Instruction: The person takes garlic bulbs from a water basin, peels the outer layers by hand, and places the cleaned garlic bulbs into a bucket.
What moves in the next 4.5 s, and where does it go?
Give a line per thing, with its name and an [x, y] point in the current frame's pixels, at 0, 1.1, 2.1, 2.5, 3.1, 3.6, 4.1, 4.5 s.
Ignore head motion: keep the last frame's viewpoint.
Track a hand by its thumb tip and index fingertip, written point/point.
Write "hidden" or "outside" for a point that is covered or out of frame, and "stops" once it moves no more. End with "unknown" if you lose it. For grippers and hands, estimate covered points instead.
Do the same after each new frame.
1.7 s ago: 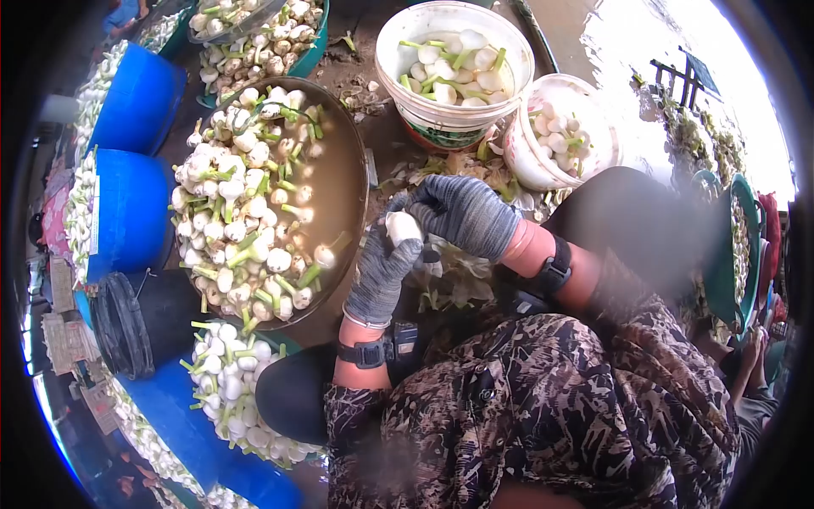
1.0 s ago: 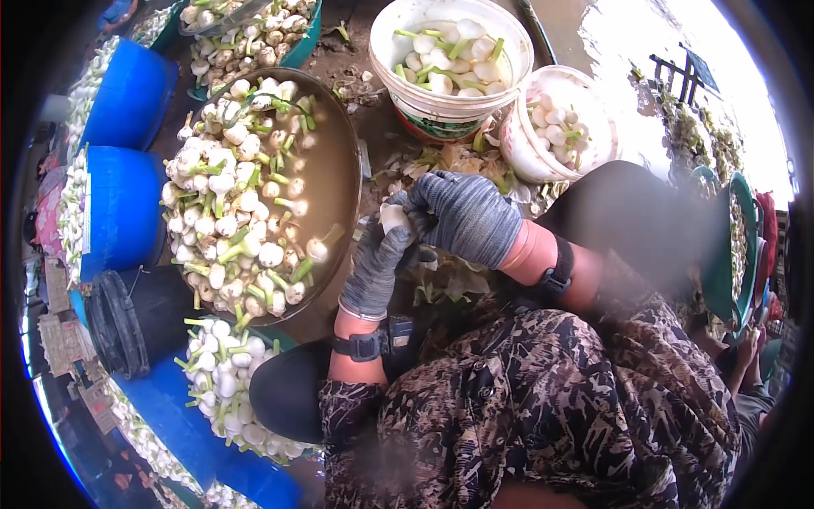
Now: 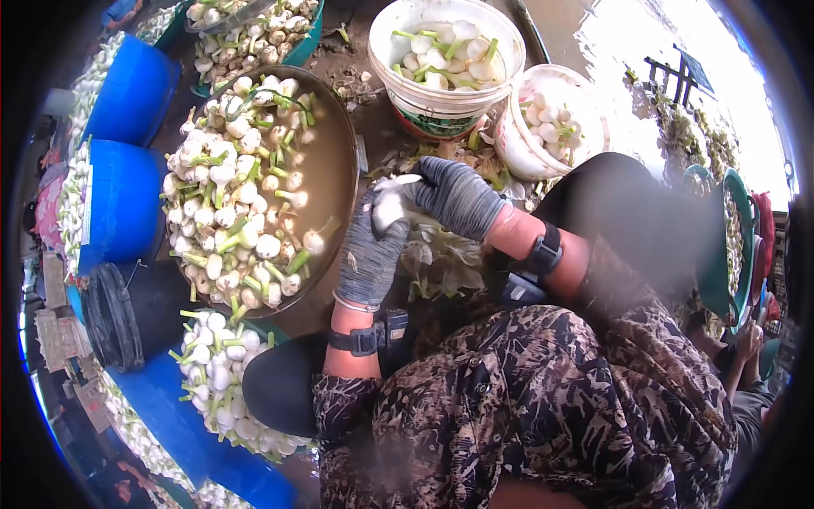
white garlic bulb with green stem: [388, 210] [389, 60] hidden hidden hidden hidden hidden hidden
white garlic bulb with green stem: hidden hidden [358, 182] [383, 181] [367, 188] [376, 188] [364, 192] [369, 203]
left hand: [406, 218]/[387, 183] [331, 218]/[315, 199] [348, 193]/[343, 173] [383, 190]/[363, 173] [376, 195]/[355, 176] [377, 198]/[360, 173] [376, 202]/[359, 171] [374, 211]/[357, 176]
right hand: [409, 189]/[415, 182] [315, 134]/[321, 140] [376, 182]/[374, 160] [406, 171]/[415, 164] [392, 181]/[399, 172] [412, 148]/[417, 143] [389, 188]/[395, 176] [410, 155]/[403, 135]

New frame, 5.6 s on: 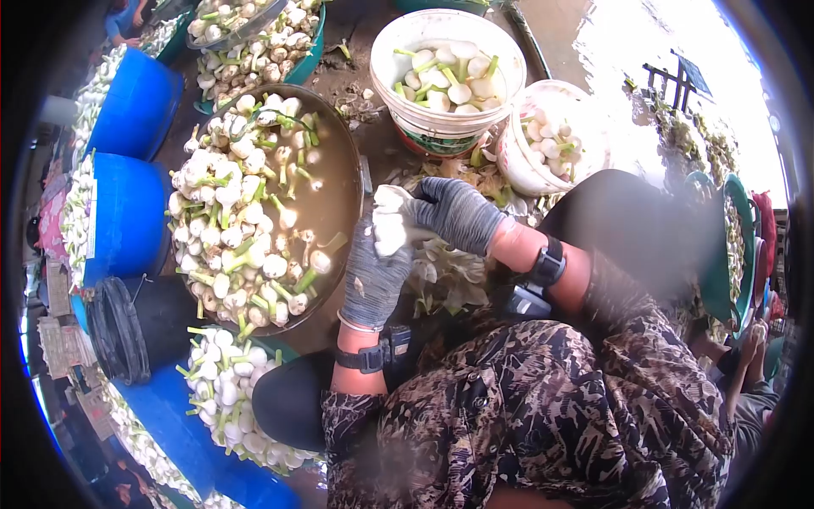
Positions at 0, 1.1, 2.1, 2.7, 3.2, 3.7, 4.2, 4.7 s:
white garlic bulb with green stem: hidden hidden [371, 210] [377, 210] [359, 217] [382, 232] [394, 235] [357, 232]
left hand: [402, 242]/[385, 208] [327, 245]/[315, 226] [357, 224]/[362, 201] [384, 217]/[355, 202] [345, 228]/[350, 203] [388, 243]/[373, 201] [413, 249]/[388, 209] [371, 230]/[367, 212]
right hand: [411, 203]/[414, 206] [327, 231]/[322, 229] [378, 175]/[369, 188] [403, 198]/[411, 191] [425, 168]/[423, 153] [410, 208]/[414, 202] [414, 198]/[418, 195] [386, 240]/[384, 213]

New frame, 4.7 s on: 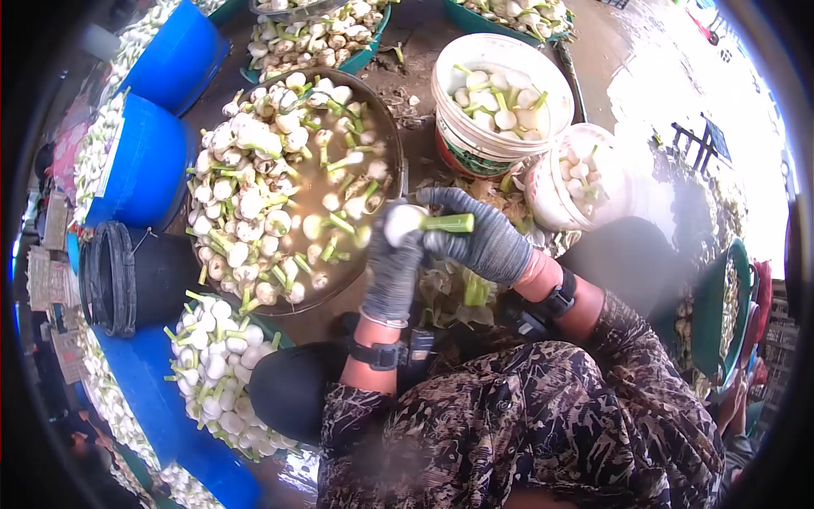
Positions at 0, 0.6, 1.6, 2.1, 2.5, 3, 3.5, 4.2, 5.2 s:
white garlic bulb with green stem: hidden hidden [432, 207] [422, 219] [435, 232] [442, 237] [434, 230] [459, 162] hidden
left hand: [421, 226]/[416, 209] [384, 234]/[382, 217] [444, 219]/[430, 195] [411, 231]/[410, 196] [444, 240]/[440, 206] [456, 251]/[442, 199] [449, 243]/[435, 205] [452, 239]/[432, 209] [377, 218]/[385, 203]
right hand: [434, 239]/[435, 213] [358, 188]/[349, 179] [462, 202]/[470, 197] [493, 165]/[497, 156] [456, 223]/[459, 212] [449, 219]/[456, 214] [454, 210]/[459, 208] [463, 155]/[471, 140] [389, 214]/[377, 197]

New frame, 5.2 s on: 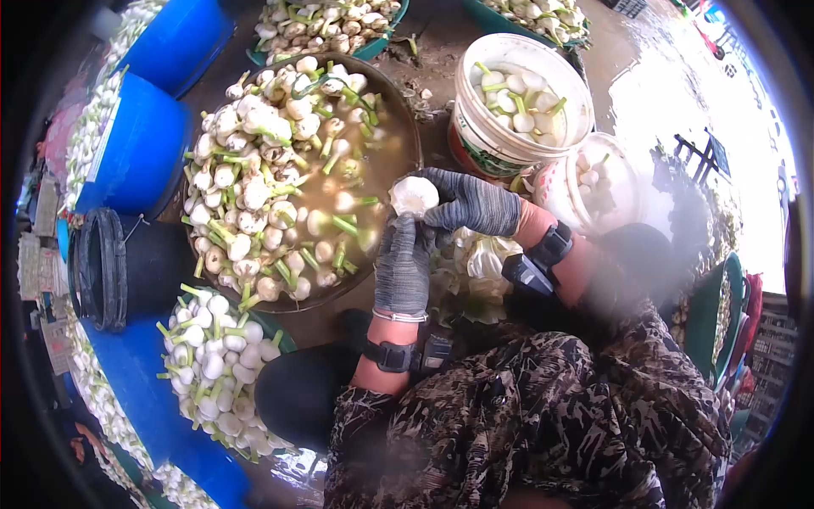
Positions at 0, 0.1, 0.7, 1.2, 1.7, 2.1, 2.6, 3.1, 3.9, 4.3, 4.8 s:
white garlic bulb with green stem: [413, 197] [434, 200] [474, 215] [458, 217] [468, 231] [474, 232] [439, 223] hidden hidden hidden hidden
white garlic bulb with green stem: hidden hidden hidden hidden hidden hidden hidden hidden [426, 217] [463, 210] [449, 214]
left hand: [403, 217]/[409, 202] [427, 217]/[436, 200] [469, 220]/[451, 201] [445, 221]/[446, 197] [488, 241]/[477, 211] [489, 261]/[477, 209] [420, 214]/[437, 201] [441, 231]/[435, 211] [403, 218]/[430, 205] [465, 215]/[447, 198] [454, 221]/[431, 204]
right hand: [420, 215]/[404, 195] [441, 223]/[425, 193] [507, 209]/[513, 206] [522, 178]/[524, 175] [491, 228]/[497, 218] [494, 220]/[500, 209] [476, 273]/[476, 260] [486, 117]/[503, 94] [456, 220]/[442, 201] [496, 212]/[501, 208] [477, 214]/[485, 209]

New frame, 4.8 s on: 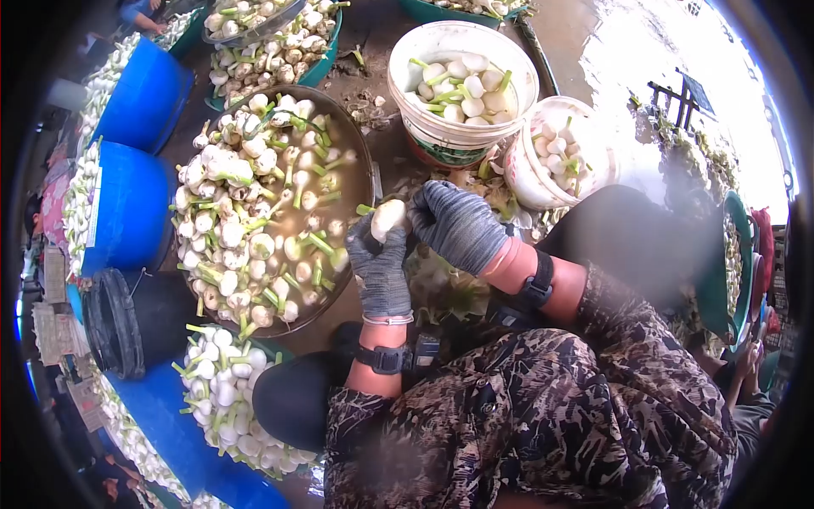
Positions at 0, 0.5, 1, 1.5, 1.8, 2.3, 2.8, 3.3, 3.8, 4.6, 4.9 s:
white garlic bulb with green stem: [388, 219] [376, 220] [388, 222] [394, 226] [398, 235] [415, 243] [404, 239] [400, 232] [418, 238] [444, 91] hidden
left hand: [395, 224]/[373, 212] [370, 228]/[365, 207] [394, 229]/[370, 212] [369, 228]/[390, 205] [387, 231]/[413, 228] [425, 251]/[413, 220] [418, 251]/[392, 208] [415, 243]/[401, 213] [419, 248]/[422, 215] [357, 245]/[345, 225] [320, 256]/[313, 241]
right hand: [412, 213]/[421, 206] [433, 184]/[436, 179] [417, 216]/[427, 208] [429, 210]/[421, 189] [420, 238]/[412, 221] [420, 219]/[426, 221] [416, 219]/[421, 211] [424, 224]/[426, 227] [443, 176]/[443, 189] [359, 148]/[360, 161] [357, 217]/[354, 212]

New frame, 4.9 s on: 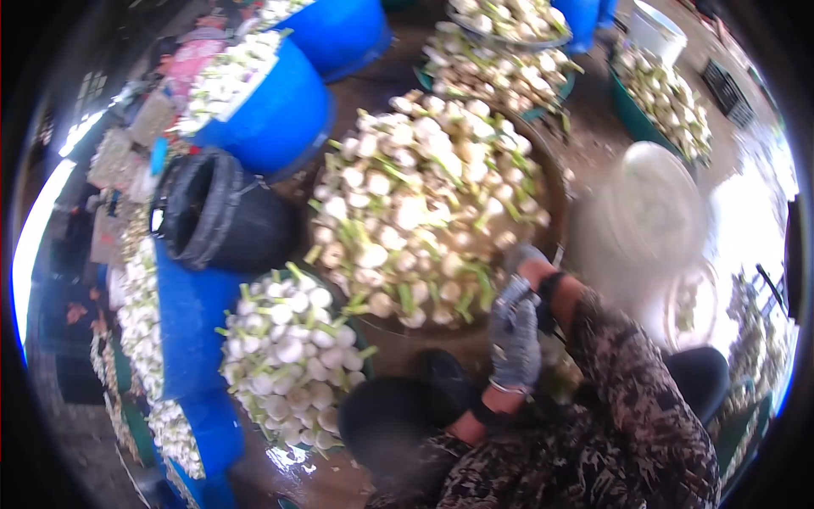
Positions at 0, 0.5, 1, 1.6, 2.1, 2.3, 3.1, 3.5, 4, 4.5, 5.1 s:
white garlic bulb with green stem: hidden [567, 292] [594, 296] [612, 304] [598, 301] [603, 307] [612, 317] [614, 319] [608, 327] [603, 320] [643, 264]
left hand: [525, 303]/[520, 285] [562, 297]/[564, 283] [601, 303]/[590, 285] [612, 311]/[605, 294] [597, 309]/[595, 290] [600, 313]/[594, 292] [611, 325]/[608, 295] [624, 330]/[621, 312] [611, 344]/[611, 292] [619, 328]/[620, 298] [600, 321]/[599, 302]
right hand: [508, 267]/[505, 260] [575, 297]/[573, 273] [627, 306]/[628, 299] [635, 315]/[639, 309] [653, 293]/[653, 289] [631, 317]/[636, 310] [644, 292]/[646, 293] [628, 326]/[634, 318] [623, 329]/[626, 320] [613, 310]/[607, 318] [651, 254]/[659, 243]

